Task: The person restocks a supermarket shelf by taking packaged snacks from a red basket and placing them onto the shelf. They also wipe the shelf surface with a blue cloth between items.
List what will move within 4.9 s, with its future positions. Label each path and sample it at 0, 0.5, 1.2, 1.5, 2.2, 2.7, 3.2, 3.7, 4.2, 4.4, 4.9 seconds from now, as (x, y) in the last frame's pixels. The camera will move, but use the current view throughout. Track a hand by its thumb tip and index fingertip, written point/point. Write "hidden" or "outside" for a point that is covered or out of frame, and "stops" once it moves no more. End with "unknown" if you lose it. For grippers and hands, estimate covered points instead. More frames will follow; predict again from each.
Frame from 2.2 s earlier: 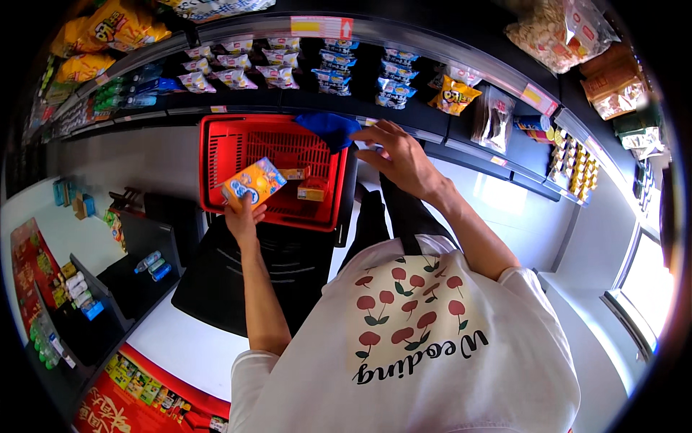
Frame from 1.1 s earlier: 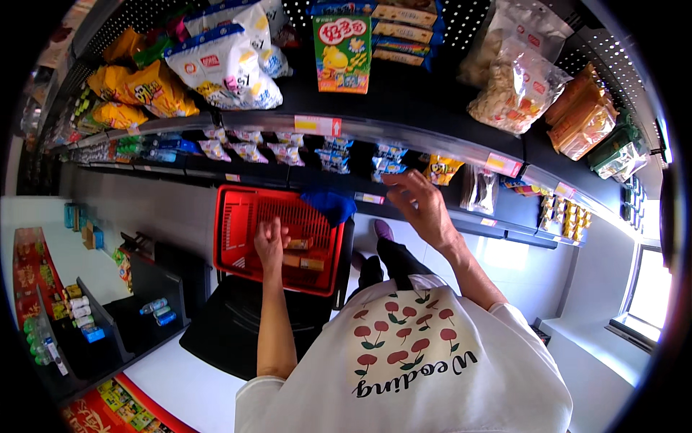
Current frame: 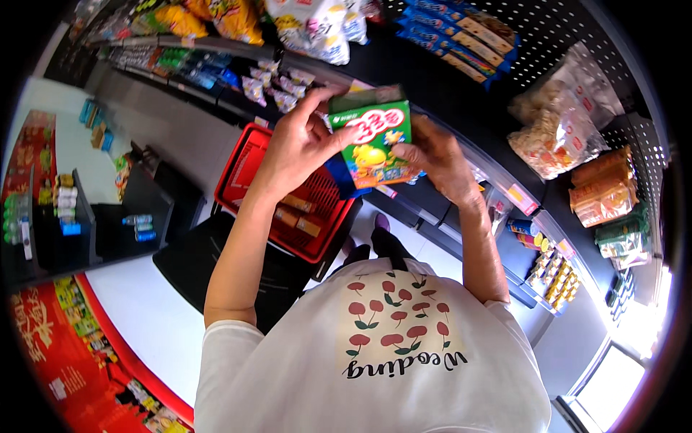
green snack box: (373, 143) (290, 208) (311, 220) (308, 214) stops
blue cookie pack: (467, 17) (467, 17) (467, 17) (467, 17) (467, 17) (465, 24) (411, 110) (298, 196) (255, 195) (255, 199) (258, 201)
left hand: (351, 135)/(339, 100) (289, 214)/(284, 214) (320, 213)/(322, 227) (314, 217)/(313, 226) (412, 33)/(399, 10) (417, 4)/outside (340, 116)/(338, 109) (264, 203)/(267, 203) (249, 199)/(249, 207) (252, 198)/(253, 207) (255, 202)/(246, 204)
right hand: (391, 150)/(389, 118) (360, 221)/(356, 202) (385, 243)/(385, 230) (386, 229)/(386, 217) (496, 73)/(523, 56) (491, 56)/(500, 44) (456, 153)/(464, 132) (367, 219)/(367, 199) (385, 234)/(384, 222) (386, 243)/(385, 231) (379, 251)/(379, 239)

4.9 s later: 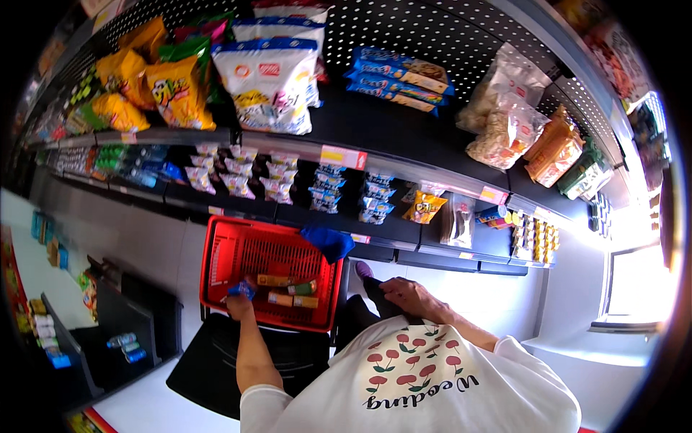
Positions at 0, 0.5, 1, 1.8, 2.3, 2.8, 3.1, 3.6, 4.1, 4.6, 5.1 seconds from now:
blue cookie pack: (402, 68) (402, 68) (402, 73) (415, 136) (298, 283) (229, 285) (234, 282) stops
left hand: (239, 292)/(230, 297) (270, 243)/(267, 237) (357, 76)/(337, 61) (347, 155)/(341, 151) (269, 297)/(268, 296) (225, 287)/(215, 294) (233, 283)/(220, 290) (229, 294)/(224, 296) (310, 205)/(299, 191) (356, 81)/(338, 66) (355, 85)/(347, 76)
right hand: (389, 295)/(384, 285) (410, 212)/(409, 190) (438, 104)/(451, 85) (453, 157)/(448, 145) (380, 254)/(369, 239) (391, 276)/(382, 267) (397, 282)/(389, 274) (391, 281)/(383, 273) (412, 196)/(411, 172) (429, 112)/(441, 92) (431, 115)/(434, 100)

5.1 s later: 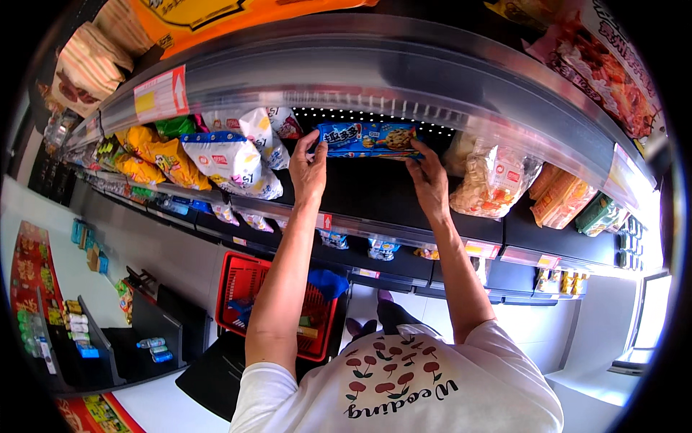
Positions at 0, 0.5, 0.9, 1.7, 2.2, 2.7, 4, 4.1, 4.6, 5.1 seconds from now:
blue cookie pack: (367, 137) (344, 240) (291, 317) (252, 295) (248, 298) (248, 298) (248, 298) (248, 298) hidden hidden
blue cookie pack: (367, 154) (367, 154) (367, 154) (367, 154) (367, 154) (367, 154) (297, 290) (285, 309) (251, 298) (258, 288)
left hand: (324, 143)/(318, 132) (305, 261)/(310, 252) (267, 333)/(271, 328) (246, 294)/(245, 302) (240, 299)/(239, 297) (312, 213)/(305, 194) (268, 314)/(269, 302) (258, 330)/(258, 322) (244, 301)/(240, 306) (250, 288)/(243, 289)
right hand: (408, 163)/(413, 144) (404, 243)/(400, 226) (346, 303)/(334, 288) (372, 325)/(366, 315) (367, 317)/(362, 305) (395, 212)/(402, 184) (349, 283)/(338, 268) (339, 306)/(325, 289) (364, 328)/(358, 318) (380, 335)/(378, 325)

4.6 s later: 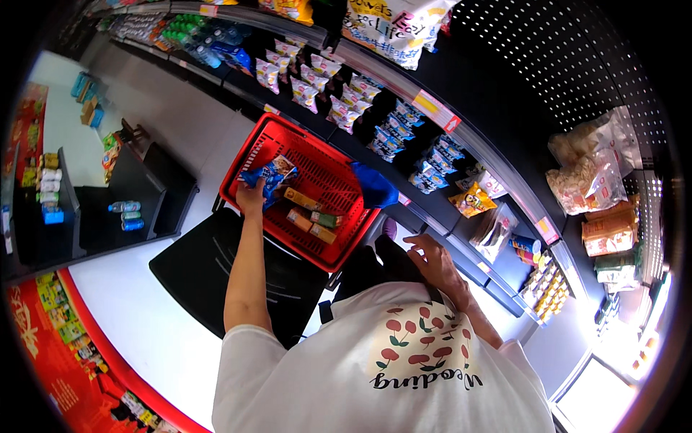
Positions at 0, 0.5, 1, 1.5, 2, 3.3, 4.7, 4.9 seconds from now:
blue cookie pack: (269, 176) (284, 166) stops
blue cloth: (374, 186) (374, 186) (378, 186) (372, 119) (373, 54) (576, 228) (580, 162) (571, 141)
left hand: (262, 177)/(252, 182) (275, 163)/(264, 163) (374, 184)/(360, 180) (345, 127)/(339, 134) (344, 55)/(337, 59) (530, 218)/(523, 213) (505, 151)/(518, 142) (506, 134)/(521, 123)
right hand: (411, 254)/(408, 240) (418, 267)/(418, 256) (417, 258)/(416, 247) (417, 249)/(417, 238) (422, 246)/(420, 236) (433, 250)/(433, 244) (436, 246)/(436, 238) (437, 246)/(438, 240)

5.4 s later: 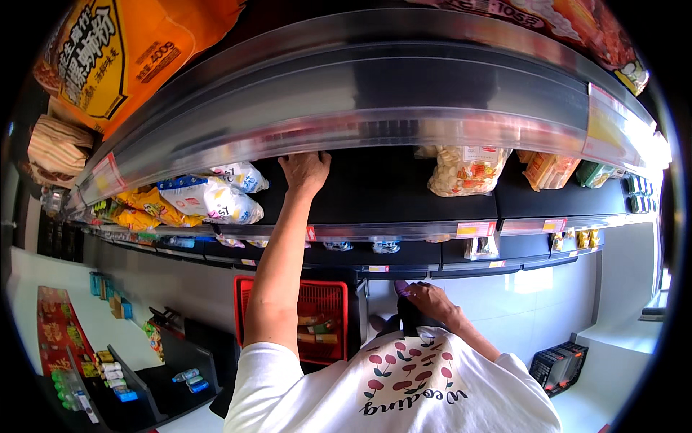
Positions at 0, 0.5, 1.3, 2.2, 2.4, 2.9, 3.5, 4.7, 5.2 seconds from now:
blue cloth: (337, 163) (300, 166) (334, 147) hidden hidden hidden hidden hidden (304, 182)
left hand: (323, 155)/(317, 135) (313, 188)/(306, 168) (338, 164)/(333, 150) (371, 105)/(368, 89) (380, 122)/(379, 109) (291, 104)/(285, 94) (289, 122)/(282, 112) (349, 131)/(345, 117) (288, 176)/(293, 174)
right hand: (412, 297)/(410, 292) (404, 301)/(400, 294) (404, 302)/(403, 296) (417, 294)/(417, 291) (418, 293)/(419, 292) (410, 297)/(409, 292) (412, 296)/(411, 291) (412, 292)/(412, 289) (394, 303)/(393, 298)

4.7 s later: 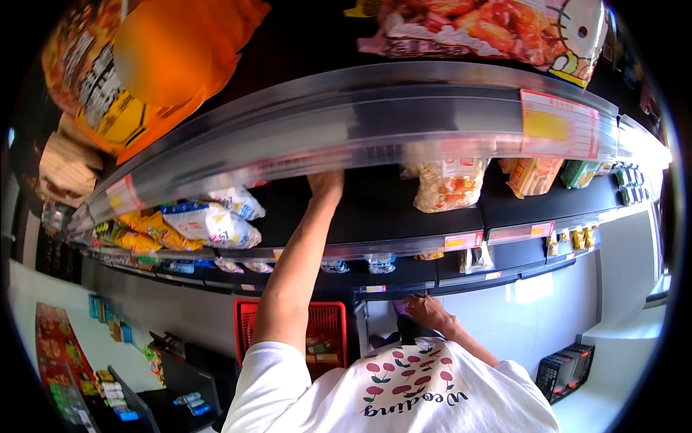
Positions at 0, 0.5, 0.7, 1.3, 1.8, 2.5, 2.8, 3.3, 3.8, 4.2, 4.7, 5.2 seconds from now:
blue cookie pack: hidden hidden (261, 337) (261, 337) (261, 337) (261, 337) (265, 331) (268, 330) (281, 350) (287, 344) (306, 229) (327, 178)
blue cloth: hidden (299, 206) (300, 256) (363, 339) (333, 310) stops
left hand: (339, 157)/(335, 145) (283, 202)/(288, 200) (274, 256)/(284, 248) (352, 347)/(349, 337) (337, 335)/(329, 331) (280, 339)/(262, 334) (282, 336)/(264, 326) (280, 338)/(265, 326) (278, 368)/(276, 354) (295, 370)/(278, 345) (290, 250)/(276, 214) (302, 193)/(286, 172)
right hand: (408, 308)/(408, 305) (391, 319)/(389, 315) (373, 305)/(362, 309) (371, 330)/(370, 319) (363, 306)/(363, 293) (401, 330)/(403, 327) (419, 326)/(417, 324) (413, 331)/(411, 328) (341, 326)/(344, 326) (343, 308)/(344, 310) (371, 216)/(371, 205) (374, 181)/(381, 171)

